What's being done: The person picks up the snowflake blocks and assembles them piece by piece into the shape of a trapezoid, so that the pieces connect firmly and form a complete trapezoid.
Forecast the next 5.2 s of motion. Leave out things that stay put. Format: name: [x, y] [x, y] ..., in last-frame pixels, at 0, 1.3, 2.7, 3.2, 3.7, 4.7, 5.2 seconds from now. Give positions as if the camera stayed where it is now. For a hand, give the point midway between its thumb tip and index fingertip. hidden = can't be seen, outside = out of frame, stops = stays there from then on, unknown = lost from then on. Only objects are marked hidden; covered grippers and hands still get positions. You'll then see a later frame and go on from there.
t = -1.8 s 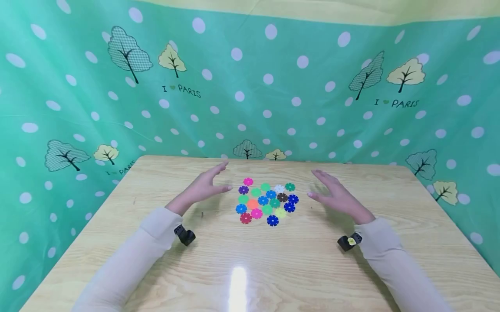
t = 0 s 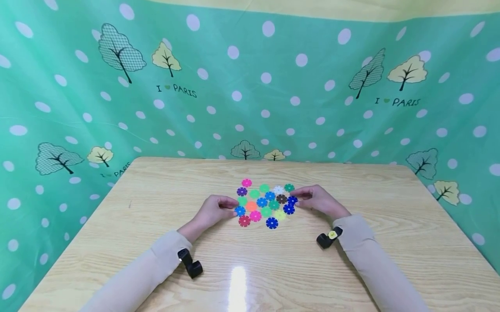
light blue snowflake block: [240, 211] [239, 212] [237, 214] [236, 210] [237, 207] [255, 199] [263, 198]
dark blue snowflake block: [293, 200] [296, 204] [299, 200] [297, 198] [292, 196] [281, 194] [278, 193]
left hand: [233, 210] [233, 213] [233, 215] [232, 213] [231, 207] [249, 198] [257, 195]
right hand: [290, 201] [291, 204] [293, 200] [294, 199] [289, 196] [279, 195] [278, 196]

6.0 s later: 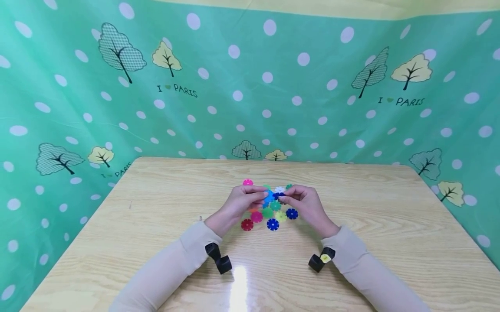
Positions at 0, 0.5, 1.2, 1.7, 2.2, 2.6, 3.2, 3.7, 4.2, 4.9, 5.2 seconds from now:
light blue snowflake block: [268, 196] [270, 198] [273, 197] [276, 197] [277, 198] [277, 198] [278, 198] [278, 198] [276, 198] stops
dark blue snowflake block: [278, 196] [278, 197] [284, 197] [286, 197] [287, 198] [287, 198] [288, 198] [288, 199] [287, 198] stops
light green snowflake block: [244, 202] [244, 202] [244, 202] [244, 202] [244, 202] [244, 202] [244, 205] [243, 205] [241, 202] [255, 194] [262, 192]
left hand: [263, 193] [264, 196] [247, 194] [237, 200] [238, 202] [238, 202] [240, 207] [239, 207] [235, 201] [249, 194] [253, 194]

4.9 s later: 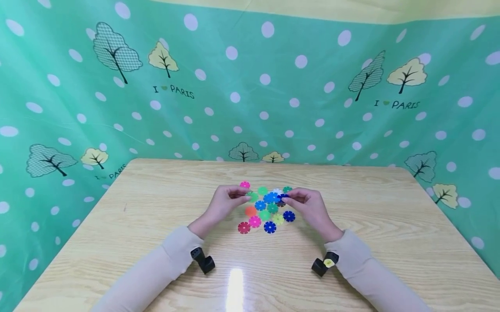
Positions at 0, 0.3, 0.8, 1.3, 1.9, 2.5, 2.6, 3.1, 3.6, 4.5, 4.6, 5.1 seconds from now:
light blue snowflake block: [273, 198] [272, 197] [272, 199] [273, 199] [273, 199] [278, 202] [279, 202] [282, 206] stops
dark blue snowflake block: [283, 197] [282, 197] [282, 198] [282, 198] [282, 198] [285, 199] [286, 200] [293, 202] stops
light green snowflake block: [252, 197] [259, 195] [261, 197] [264, 197] [266, 198] [268, 199] [270, 200] [273, 203] stops
left hand: [246, 197] [251, 196] [255, 197] [257, 197] [260, 196] [261, 200] [263, 201] [266, 203] [238, 190] [236, 193] stops

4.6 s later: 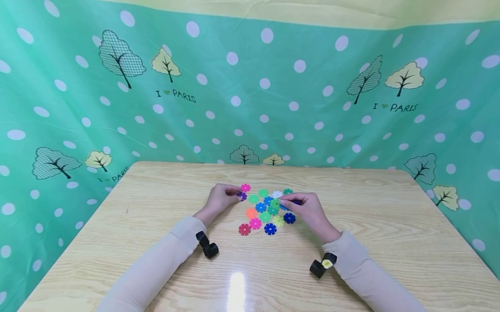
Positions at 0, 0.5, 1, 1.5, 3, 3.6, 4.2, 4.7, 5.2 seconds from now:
purple snowflake block: [241, 196] [241, 199] [239, 200] [241, 203] [266, 202] stops
left hand: [237, 195] [238, 198] [236, 200] [236, 200] [260, 199] [262, 199] [263, 201] [264, 201] [260, 199]

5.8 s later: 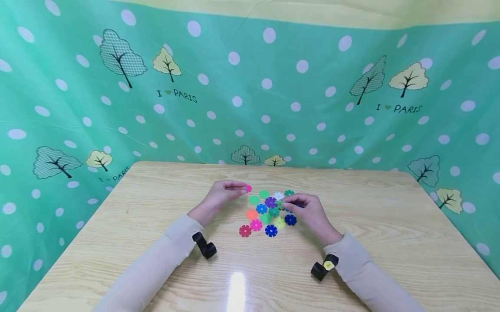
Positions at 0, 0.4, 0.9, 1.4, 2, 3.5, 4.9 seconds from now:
light green snowflake block: [280, 205] [280, 205] [279, 205] [279, 205] [279, 206] [279, 205] [281, 216]
pink snowflake block: [248, 188] [248, 188] [247, 189] [247, 189] [249, 190] [261, 199] [267, 202]
left hand: [241, 190] [241, 188] [242, 188] [243, 189] [244, 191] [254, 199] [262, 201]

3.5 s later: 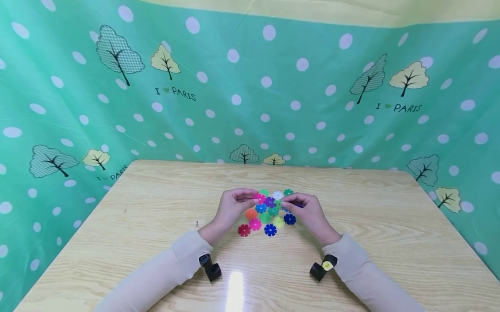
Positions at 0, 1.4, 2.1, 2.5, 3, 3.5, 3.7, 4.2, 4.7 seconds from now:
light blue snowflake block: hidden [288, 222] [290, 231] stops
dark blue snowflake block: hidden [294, 225] [295, 236] [295, 239] stops
light green snowflake block: [279, 205] [280, 216] [285, 221] stops
purple snowflake block: [270, 202] [273, 208] [278, 214] stops
pink snowflake block: [260, 198] [267, 201] [273, 205] stops
red snowflake block: [244, 231] [244, 231] [244, 231] [244, 231] [244, 231] [245, 232] [243, 234] [240, 234] [246, 219]
left hand: [254, 199] [261, 200] [257, 207] [242, 222] [239, 230] [239, 233] [239, 235] [237, 238] [242, 224]

